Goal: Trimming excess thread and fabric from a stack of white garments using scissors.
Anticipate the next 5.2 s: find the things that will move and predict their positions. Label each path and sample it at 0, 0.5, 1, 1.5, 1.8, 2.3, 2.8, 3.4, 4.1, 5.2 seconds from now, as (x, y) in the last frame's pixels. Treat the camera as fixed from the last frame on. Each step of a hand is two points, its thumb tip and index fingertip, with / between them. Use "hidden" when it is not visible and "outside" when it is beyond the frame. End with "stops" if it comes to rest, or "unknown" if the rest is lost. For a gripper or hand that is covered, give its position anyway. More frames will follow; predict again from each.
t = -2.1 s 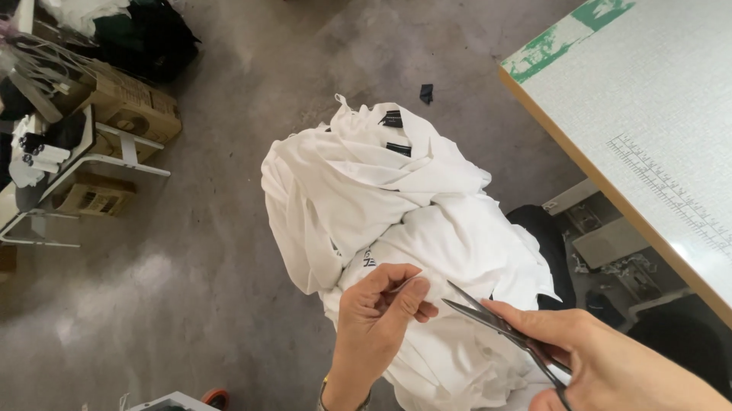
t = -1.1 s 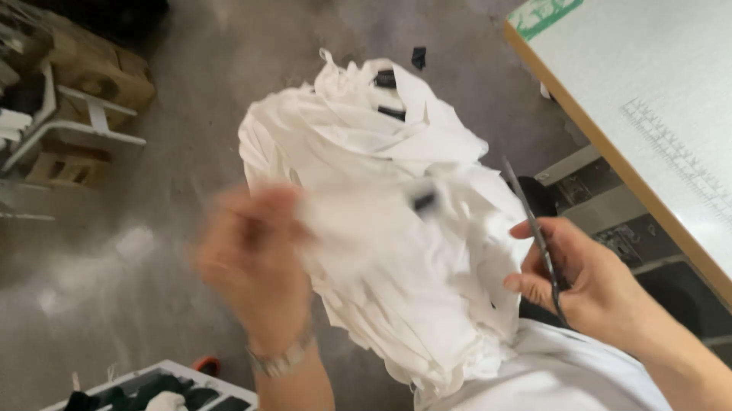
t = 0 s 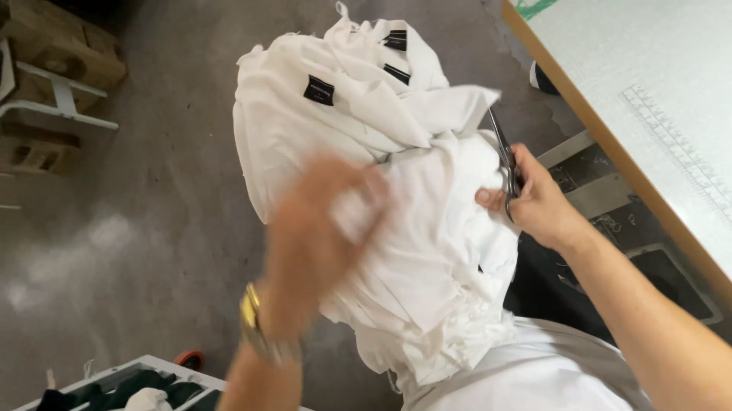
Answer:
black-handled metal scissors: (506, 166) (543, 202) (481, 302) (479, 302) (524, 237) (467, 249) (495, 288) (480, 309) (512, 292) (476, 328)
white garment with black label: (417, 234) (405, 224) (396, 227) (395, 225) (396, 220) (344, 142) (344, 142) (344, 142) hidden hidden
white garment with black label: hidden hidden hidden hidden hidden (398, 242) (404, 240) (406, 233) (344, 146) (344, 146)
left hand: (386, 192)/(377, 186) (430, 288)/(423, 277) (422, 283)/(424, 276) (426, 285)/(425, 290) (423, 278)/(423, 276) (468, 319)/(422, 297) (418, 292)/(418, 297) (431, 299)/(439, 291) (470, 373)/(422, 363) (419, 319)/(422, 312)
right hand: (480, 192)/(499, 175) (517, 251)/(540, 177) (479, 385)/(445, 270) (476, 372)/(453, 277) (490, 274)/(499, 247) (449, 285)/(450, 264) (487, 355)/(455, 243) (488, 385)/(444, 279) (502, 324)/(481, 298) outside/(442, 300)

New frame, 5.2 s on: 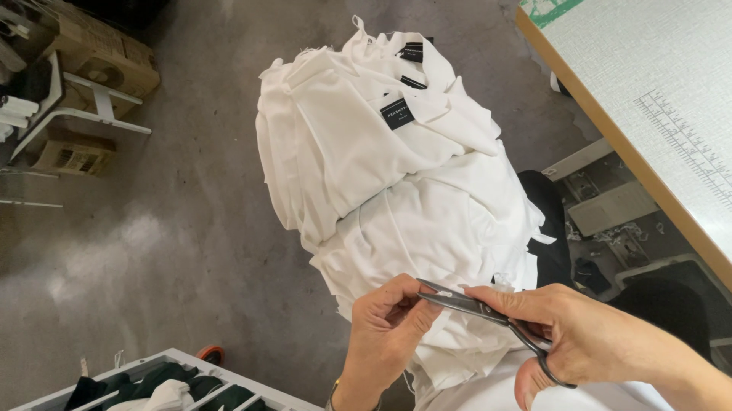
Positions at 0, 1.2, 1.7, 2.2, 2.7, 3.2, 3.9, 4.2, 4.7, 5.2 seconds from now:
black-handled metal scissors: (496, 316) (525, 222) (542, 198) (515, 196) (531, 241) (545, 237) (519, 222) (532, 259) (506, 274) (556, 220)
white garment with black label: (417, 240) (362, 136) stops
white garment with black label: hidden (452, 240) (455, 232) (438, 231) (448, 240) (450, 237) (439, 223) (446, 227) (443, 215) (353, 138)
left hand: (439, 303)/(443, 296) (481, 281)/(459, 220) (475, 253)/(443, 256) (442, 254)/(426, 203) (461, 301)/(456, 244) (455, 306)/(463, 251) (462, 266)/(462, 249) (440, 239)/(448, 239) (454, 248)/(459, 243) (205, 37)/(215, 67)
right hand: (509, 403)/(462, 288) (508, 262)/(511, 245) (507, 241)/(509, 220) (480, 248)/(489, 214) (491, 292)/(487, 258) (507, 284)/(500, 267) (474, 257)/(478, 232) (515, 330)/(493, 216) (494, 347)/(467, 248) (529, 251)/(527, 226)

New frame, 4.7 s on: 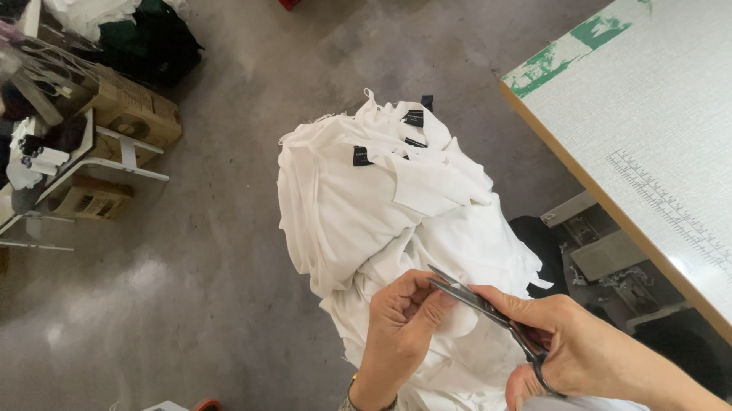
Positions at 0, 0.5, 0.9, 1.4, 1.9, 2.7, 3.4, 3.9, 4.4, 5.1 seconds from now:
black-handled metal scissors: (501, 319) (544, 268) (506, 288) (553, 271) (514, 339) (500, 331) (485, 302) hidden hidden (510, 338)
white garment with black label: (440, 263) (360, 196) (372, 206) (372, 206) (372, 206) (372, 206) hidden hidden hidden hidden
white garment with black label: hidden hidden (448, 292) (444, 283) (441, 276) (447, 267) (388, 189) (394, 206) stops
white garment with black label: hidden hidden hidden hidden hidden hidden (422, 288) hidden hidden (451, 283)
left hand: (450, 294)/(454, 289) (248, 126)/(252, 145) (452, 305)/(432, 304) (472, 321)/(475, 306) (440, 297)/(440, 284) (451, 300)/(429, 289) (326, 148)/(328, 140) unknown
right hand: (493, 391)/(465, 293) (521, 296)/(519, 273) (490, 318)/(493, 308) (513, 305)/(515, 277) outside/(484, 299) (493, 409)/(469, 299) (470, 334)/(482, 320) unknown

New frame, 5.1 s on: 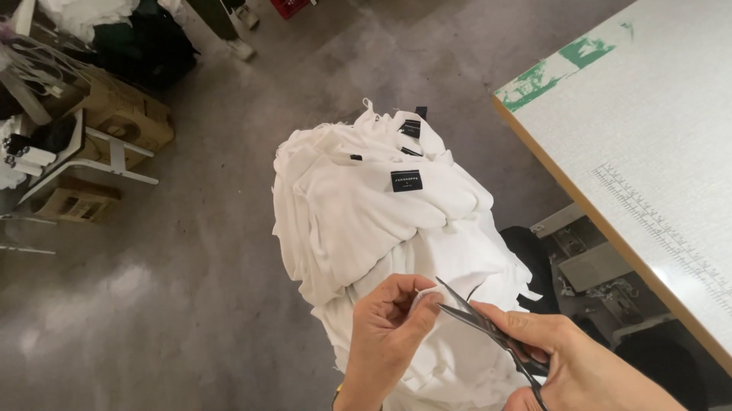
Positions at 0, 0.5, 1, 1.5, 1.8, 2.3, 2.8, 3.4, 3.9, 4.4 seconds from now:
black-handled metal scissors: (498, 333) (493, 337) (539, 283) (471, 346) (480, 326) (481, 300) (481, 298) (511, 303) (475, 359) (468, 356)
white garment with black label: (440, 280) (439, 280) (384, 217) (370, 211) stops
white garment with black label: hidden hidden (430, 310) (433, 309) (424, 311) (435, 303) (428, 302) (433, 297) (436, 293) (436, 288)
left hand: (439, 298)/(439, 295) (449, 309)/(449, 307) (322, 175)/(322, 190) (439, 351)/(407, 329) (440, 371)/(430, 354) (417, 337)/(434, 343) (421, 346)/(426, 363) (418, 321)/(416, 324) (408, 317)/(408, 318) (422, 324)/(420, 326)
right hand: (504, 383)/(468, 302) (490, 317)/(452, 329) (512, 319)/(513, 292) (465, 377)/(469, 370) (467, 360)/(474, 348) (469, 335)/(476, 327) (452, 338)/(464, 322) (491, 350)/(477, 286) (448, 332)/(457, 378) outside/(438, 347)

